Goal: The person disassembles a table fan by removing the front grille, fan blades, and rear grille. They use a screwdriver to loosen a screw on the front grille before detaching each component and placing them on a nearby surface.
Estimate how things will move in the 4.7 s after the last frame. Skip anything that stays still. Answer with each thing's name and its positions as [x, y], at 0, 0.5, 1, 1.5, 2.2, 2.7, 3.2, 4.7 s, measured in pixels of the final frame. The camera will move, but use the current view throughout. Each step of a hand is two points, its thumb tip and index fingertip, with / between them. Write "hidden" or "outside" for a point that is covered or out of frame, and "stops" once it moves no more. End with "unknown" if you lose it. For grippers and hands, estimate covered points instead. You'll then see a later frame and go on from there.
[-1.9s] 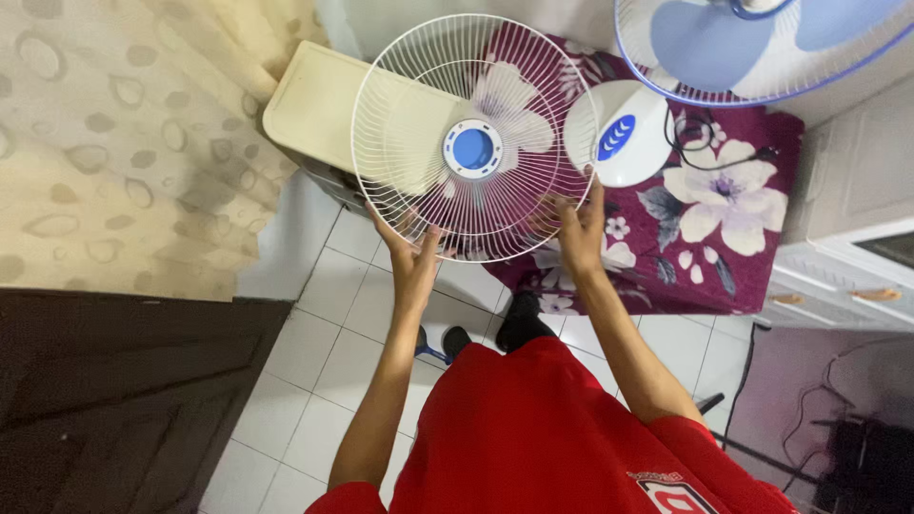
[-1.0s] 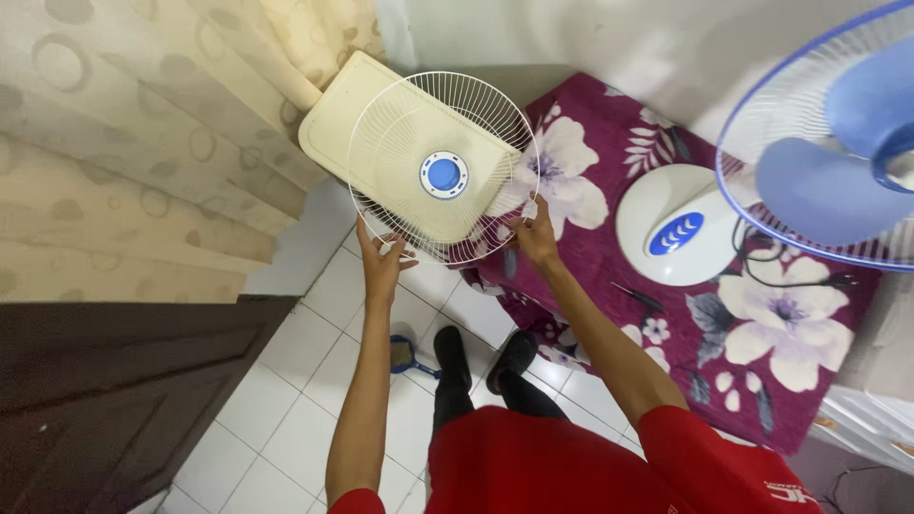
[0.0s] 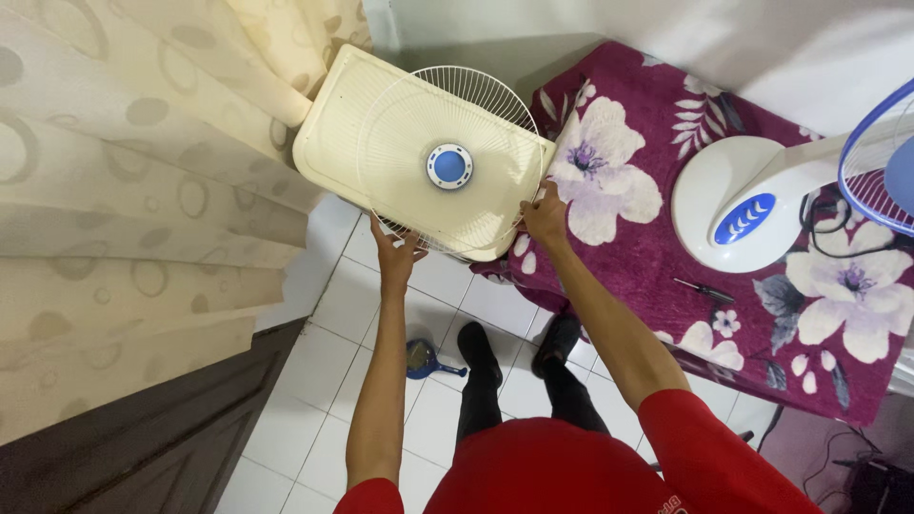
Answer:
white front grille with blue center: [450, 164] [414, 167] stops
blue plastic grille ring: [885, 164] [885, 164] [885, 164] [885, 164] [885, 164] [874, 95] [911, 126] [491, 195]
left hand: [415, 232]/[372, 212] [475, 275]/[461, 250] [732, 337]/[741, 301] outside unknown
right hand: [522, 202]/[538, 182] [545, 262]/[547, 251] [806, 334]/[802, 314] outside outside outside outside [653, 278]/[668, 241]

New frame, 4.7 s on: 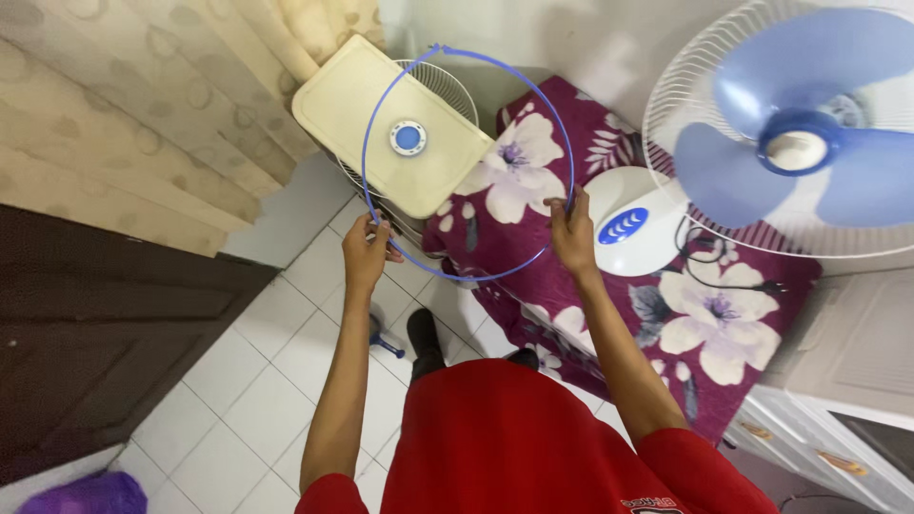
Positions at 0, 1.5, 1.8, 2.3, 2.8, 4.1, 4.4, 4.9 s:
blue plastic grille ring: [468, 163] [427, 129] [429, 126] [416, 121] stops
white blade lock cap: [795, 150] [795, 150] [795, 150] [795, 150] [795, 150] [788, 155] [784, 149] [775, 150]
blue three-blade fan propeller: [798, 141] [798, 141] [798, 141] [798, 141] [798, 141] [798, 141] [778, 135] [759, 145]
left hand: [387, 223]/[381, 211] [362, 149]/[359, 146] [364, 145]/[367, 148] [373, 147]/[354, 130] [453, 193]/[448, 151] [791, 180]/[833, 152] [795, 170]/[823, 142] [796, 96]/[778, 22]
right hand: [555, 200]/[570, 181] [489, 160]/[501, 144] [489, 159]/[500, 142] [487, 156]/[501, 145] [493, 198]/[515, 168] outside outside [788, 161]/[779, 185]

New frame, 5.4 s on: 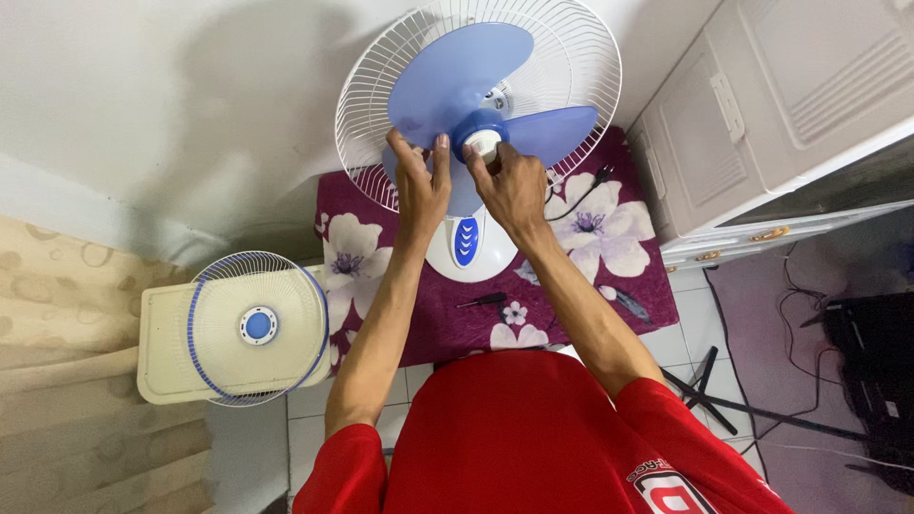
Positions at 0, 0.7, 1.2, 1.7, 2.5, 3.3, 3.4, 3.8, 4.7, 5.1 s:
left hand: [444, 139]/[414, 121] [435, 146]/[406, 127] [435, 148]/[402, 128] [431, 147]/[401, 126] [428, 147]/[420, 140] [482, 169]/[465, 138] [488, 163]/[475, 135] [488, 160]/[469, 141] [484, 150]/[457, 157] [485, 154]/[463, 143]
right hand: [467, 150]/[489, 170] [478, 162]/[496, 137] [483, 169]/[501, 133] [485, 171]/[495, 132] [478, 176]/[490, 140] [527, 140]/[536, 109] [518, 168]/[525, 152] [541, 155]/[572, 132] [554, 146]/[580, 124] [550, 151]/[576, 130]

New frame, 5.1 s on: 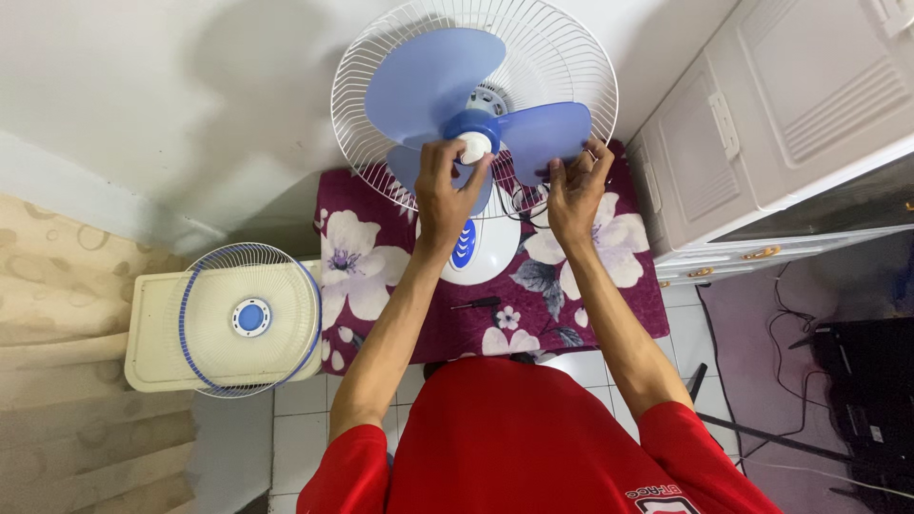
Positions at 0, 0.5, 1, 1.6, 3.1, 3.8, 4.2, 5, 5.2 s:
left hand: [489, 159]/[468, 147] [487, 171]/[483, 147] [494, 167]/[488, 147] [497, 175]/[474, 145] [498, 170]/[476, 143] [485, 172]/[495, 156] [487, 174]/[494, 152] [485, 168]/[491, 145] [499, 168]/[475, 141]
right hand: [554, 160]/[580, 142] [551, 168]/[576, 150] [551, 170]/[571, 157] [556, 157]/[584, 136] [544, 141]/[543, 128] [542, 146]/[542, 133] stops

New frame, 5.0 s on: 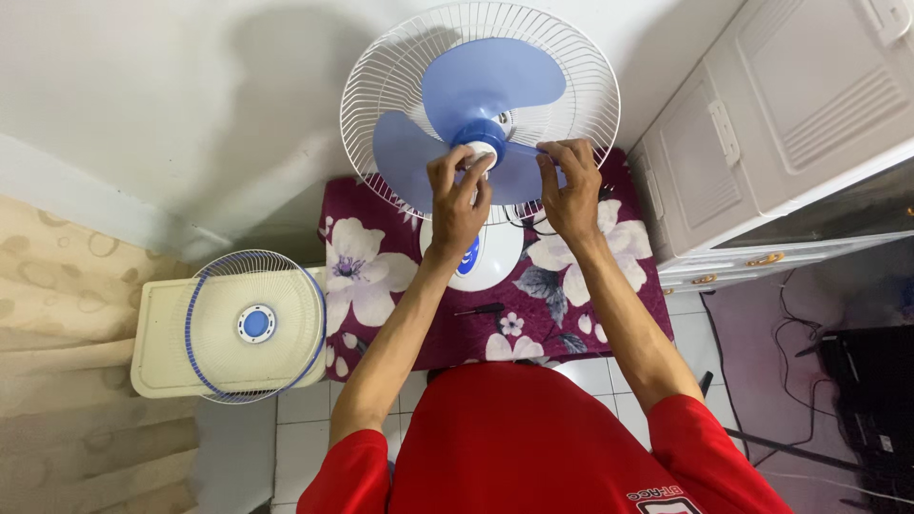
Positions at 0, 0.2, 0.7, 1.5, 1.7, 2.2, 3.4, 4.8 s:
white blade lock cap: [480, 156] [480, 157] [479, 155] [475, 164] [471, 177] [498, 216] [380, 324] [349, 326]
left hand: [486, 178]/[491, 156] [499, 178]/[475, 152] [499, 169]/[480, 144] [487, 180]/[470, 160] [483, 190]/[463, 170] [507, 233]/[489, 204] [371, 334]/[366, 324] [383, 337]/[380, 327]
right hand: [541, 157]/[539, 146] [541, 156]/[539, 146] [539, 158]/[539, 147] [541, 160]/[542, 148] [544, 167]/[556, 145] [497, 233]/[509, 207] [379, 338]/[382, 316] [467, 344]/[470, 336]

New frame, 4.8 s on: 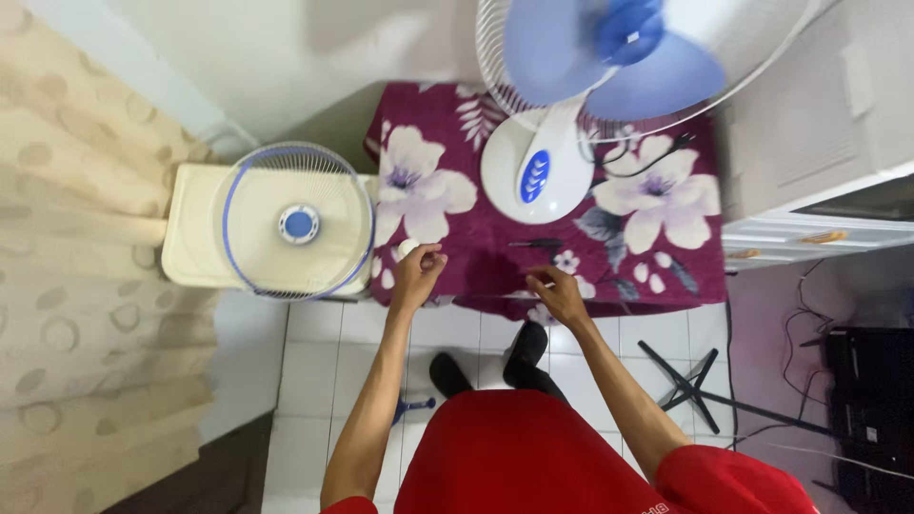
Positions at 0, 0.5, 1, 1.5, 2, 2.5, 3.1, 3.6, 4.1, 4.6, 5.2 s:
blue three-blade fan propeller: [628, 33] [628, 33] [635, 16] [617, 3] outside [617, 8] [616, 11] [623, 12] [627, 22] [607, 27] [599, 27]
left hand: [445, 258]/[440, 247] [584, 154]/[571, 108] outside [631, 12]/outside outside outside outside outside outside [613, 28]/outside [642, 50]/outside
right hand: [530, 279]/[531, 272] [637, 232]/[636, 223] [713, 66]/[727, 40] [639, 7]/outside [642, 8]/outside [631, 17]/outside [631, 19]/outside [637, 14]/outside [649, 19]/[681, 6] [634, 59]/[651, 26] outside

